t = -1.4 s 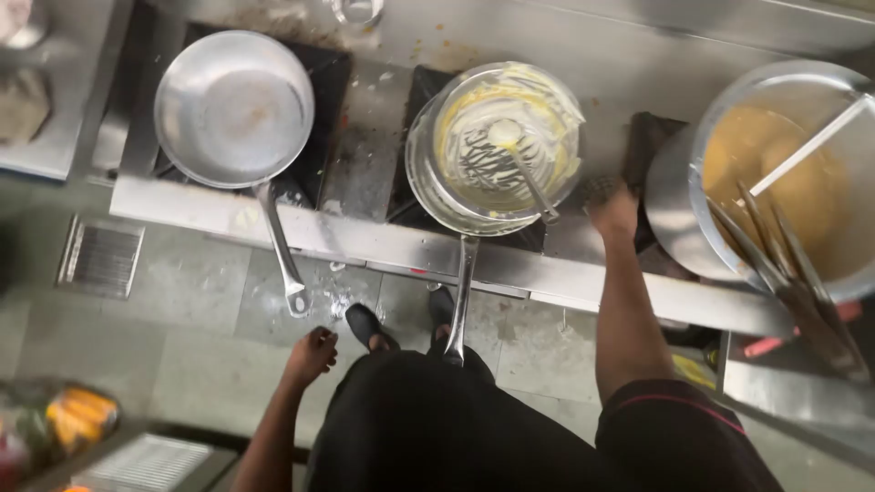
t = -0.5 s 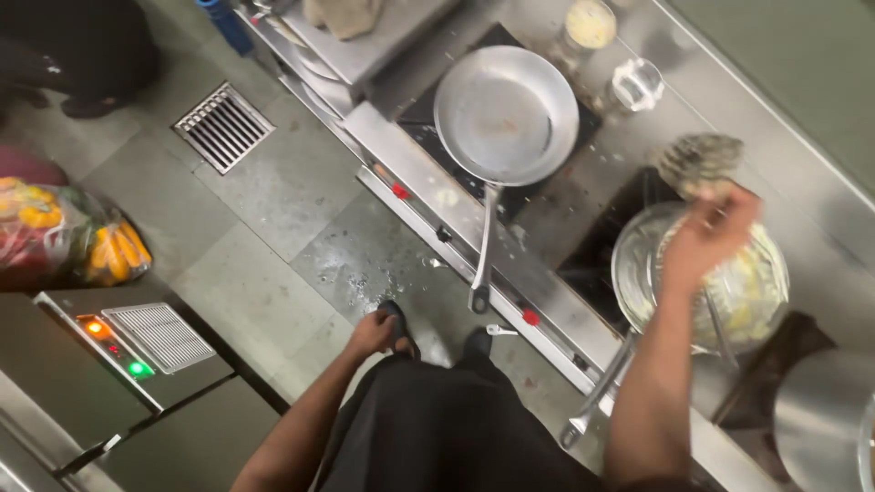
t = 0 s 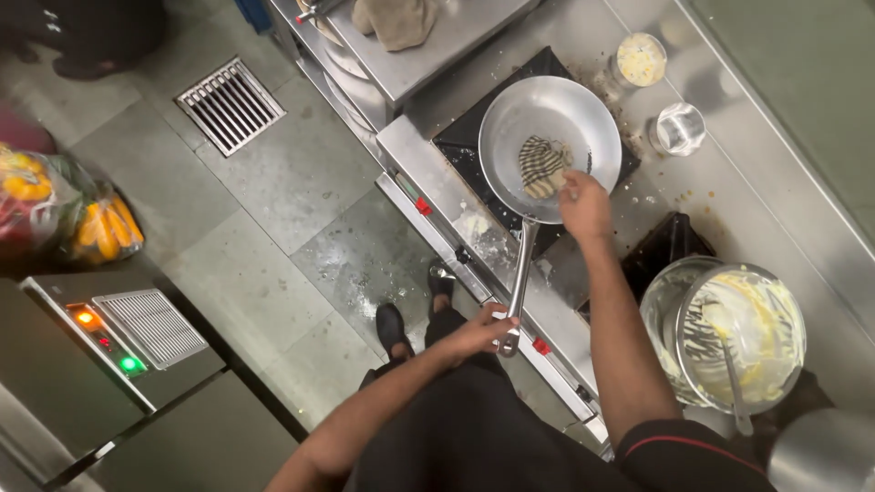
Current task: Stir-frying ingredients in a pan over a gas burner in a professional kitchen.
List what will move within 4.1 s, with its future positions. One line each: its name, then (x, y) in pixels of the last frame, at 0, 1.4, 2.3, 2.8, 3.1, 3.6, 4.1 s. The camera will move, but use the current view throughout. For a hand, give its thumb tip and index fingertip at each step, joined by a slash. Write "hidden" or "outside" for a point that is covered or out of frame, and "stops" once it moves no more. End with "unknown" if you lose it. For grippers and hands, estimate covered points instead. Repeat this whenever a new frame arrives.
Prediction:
striped cloth: (543, 165) (516, 119) (523, 223) (498, 190) (560, 252) (607, 266) (607, 266)
empty silver frying pan: (550, 149) (598, 134) (569, 143) (557, 148) (556, 152) (593, 150) (593, 150)
left hand: (513, 319)/(507, 313) (488, 277)/(475, 288) (474, 269)/(466, 287) (465, 262)/(456, 278) (448, 248)/(450, 263) unknown
right hand: (564, 189)/(568, 172) (531, 122)/(526, 111) (542, 217)/(533, 211) (521, 205)/(511, 192) (580, 250)/(563, 234) (663, 352)/(679, 332) outside

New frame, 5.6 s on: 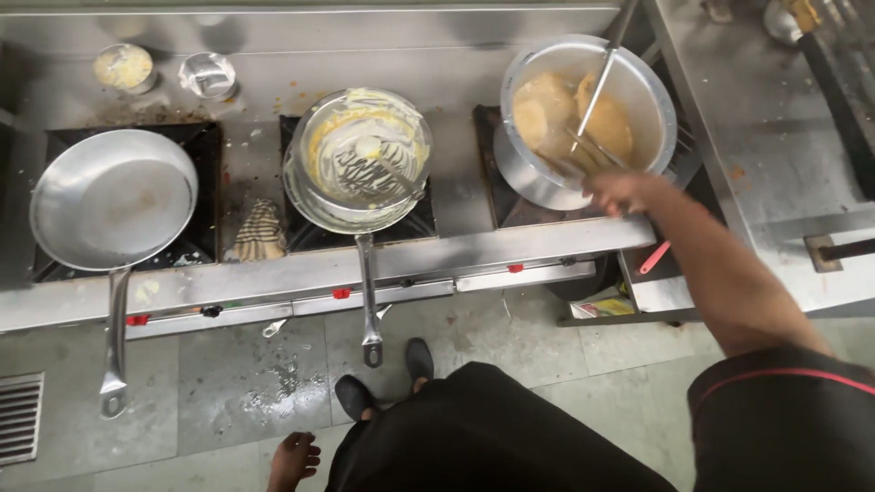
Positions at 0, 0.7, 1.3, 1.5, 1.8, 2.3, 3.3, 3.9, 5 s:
steel ladle with wooden handle: (585, 169) (591, 178) (541, 189) (535, 195) (535, 195) (574, 154) (599, 142) (588, 129) (583, 123)
long steel utensil with wooden handle: (608, 160) (613, 176) (608, 194) (608, 194) (608, 194) (723, 166) (721, 133) stops
stained steel utensil with wooden handle: (592, 167) (597, 183) (587, 194) (587, 194) (587, 194) (684, 171) hidden (658, 185) (658, 185)
left hand: (310, 434)/(315, 437) (288, 438)/(294, 440) (264, 425)/(273, 426) (266, 383)/(277, 384) (400, 287)/(406, 279) (520, 217)/(520, 225) (556, 199)/(562, 210) (534, 181)/(547, 190) (525, 159)/(509, 175)
right hand: (612, 212)/(596, 193) (600, 199)/(606, 196) (540, 219)/(534, 222) (537, 223)/(523, 229) (514, 226)/(520, 238) (674, 218)/(655, 205) (530, 142)/(524, 146) (554, 152)/(540, 147) (561, 162)/(564, 166)

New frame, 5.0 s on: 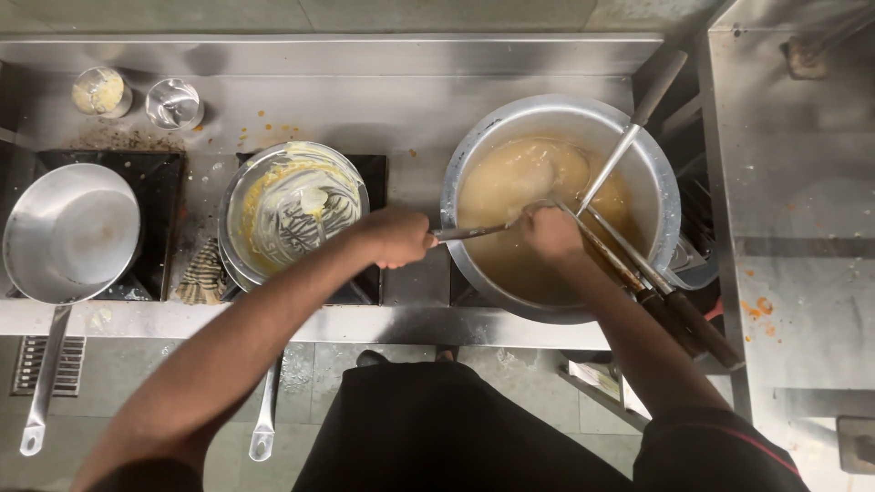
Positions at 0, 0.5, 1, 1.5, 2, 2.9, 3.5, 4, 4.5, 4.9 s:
steel ladle with wooden handle: (462, 232) (467, 224) (456, 232) (443, 238) (440, 246) (429, 262) (437, 262) (425, 267) stops
left hand: (431, 237)/(412, 251) (432, 243)/(406, 238) (435, 250)/(413, 249) (385, 286)/(395, 265) (394, 302)/(382, 300) (386, 320)/(373, 317) (395, 319)/(381, 312) (375, 321)/(363, 317) (377, 322)/(366, 314) (382, 322)/(373, 314)
right hand: (521, 219)/(528, 221) (520, 222)/(520, 223) (514, 241)/(493, 219) (519, 207)/(507, 200) (533, 167)/(533, 168) (536, 177)/(527, 164) (552, 181)/(554, 180) (536, 186)/(521, 167) (549, 179)/(543, 174) (544, 178)/(544, 177)

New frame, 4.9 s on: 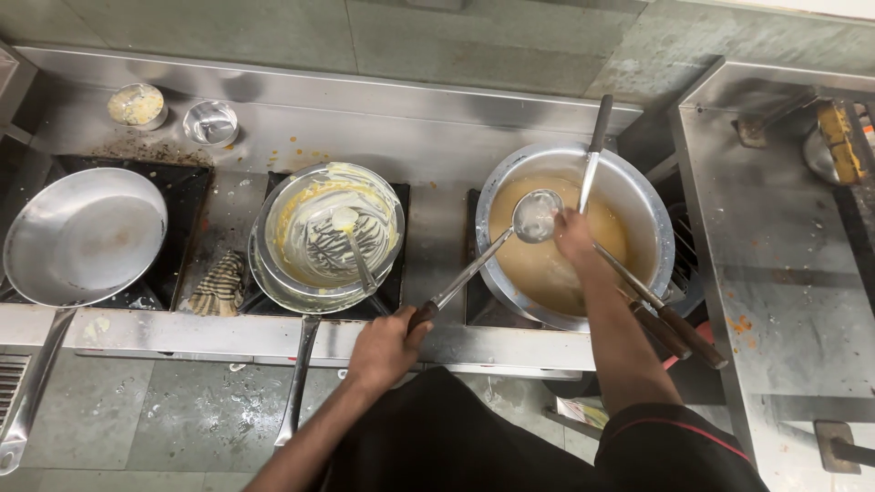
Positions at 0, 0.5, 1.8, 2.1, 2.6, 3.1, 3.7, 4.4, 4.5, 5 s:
steel ladle with wooden handle: (468, 272) (471, 264) (490, 253) (488, 247) (483, 252) (478, 256) (505, 234) (556, 204) (557, 203) (561, 210)
left hand: (429, 328)/(416, 323) (433, 310)/(417, 306) (465, 307)/(447, 300) (460, 288)/(462, 265) (445, 292)/(455, 267) (426, 267)/(431, 258) (495, 220)/(466, 215) (575, 166)/(538, 166) (580, 169)/(545, 166) (581, 174)/(549, 169)
right hand: (554, 216)/(552, 216) (529, 238)/(529, 247) (518, 226)/(522, 197) (524, 234)/(516, 215) (517, 235)/(504, 229) (524, 263)/(513, 258) (553, 277)/(549, 274) (525, 246)/(527, 235) (529, 252)/(532, 242) (535, 241)/(534, 232)

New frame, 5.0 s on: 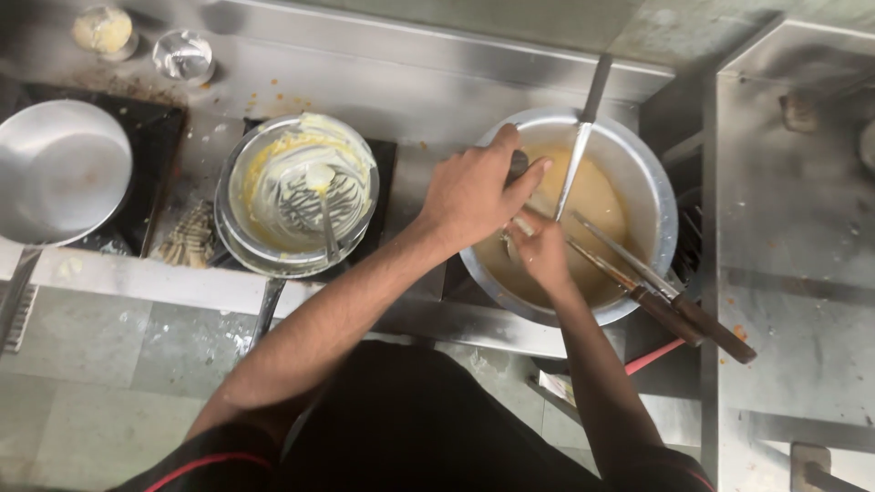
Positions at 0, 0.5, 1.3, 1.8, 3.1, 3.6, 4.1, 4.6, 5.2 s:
steel ladle with wooden handle: (517, 202) (451, 199) (465, 203) (453, 213) hidden hidden (357, 192) (379, 220) (403, 223)
left hand: (541, 164)/(510, 151) (442, 159)/(416, 150) (472, 173)/(446, 160) (450, 186)/(430, 172) (411, 192)/(409, 186) (407, 197)/(409, 183) (260, 156)/(287, 192) (263, 252)/(287, 267) (308, 283)/(319, 294)
right hand: (502, 224)/(504, 213) (524, 228)/(522, 227) (475, 219)/(473, 206) (490, 225)/(479, 210) (334, 147)/(318, 136) (355, 176)/(344, 169) (294, 180)/(288, 174) (449, 208)/(449, 205) (518, 204)/(513, 199)

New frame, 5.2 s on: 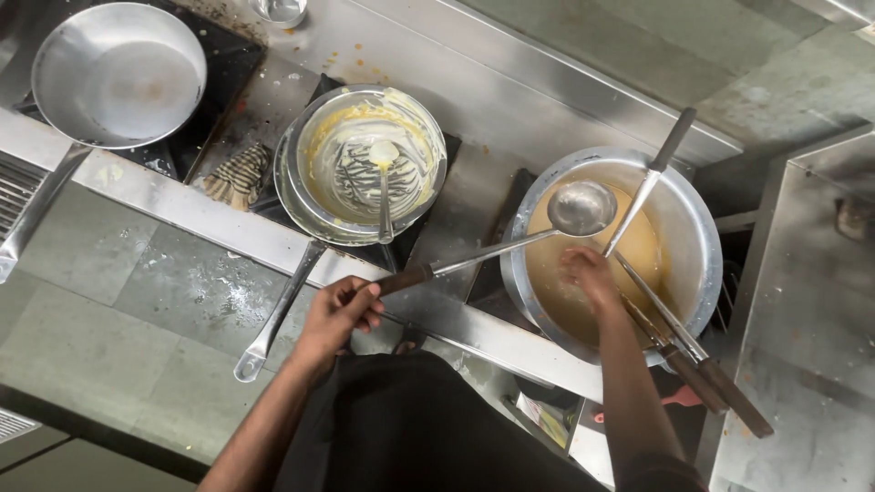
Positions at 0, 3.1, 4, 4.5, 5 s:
steel ladle with wooden handle: (481, 256) hidden hidden hidden (487, 218)
left hand: (373, 287)/(378, 300) (450, 265)/(444, 264) (450, 267)/(449, 261) (450, 267)/(446, 267) (460, 287)/(456, 275)

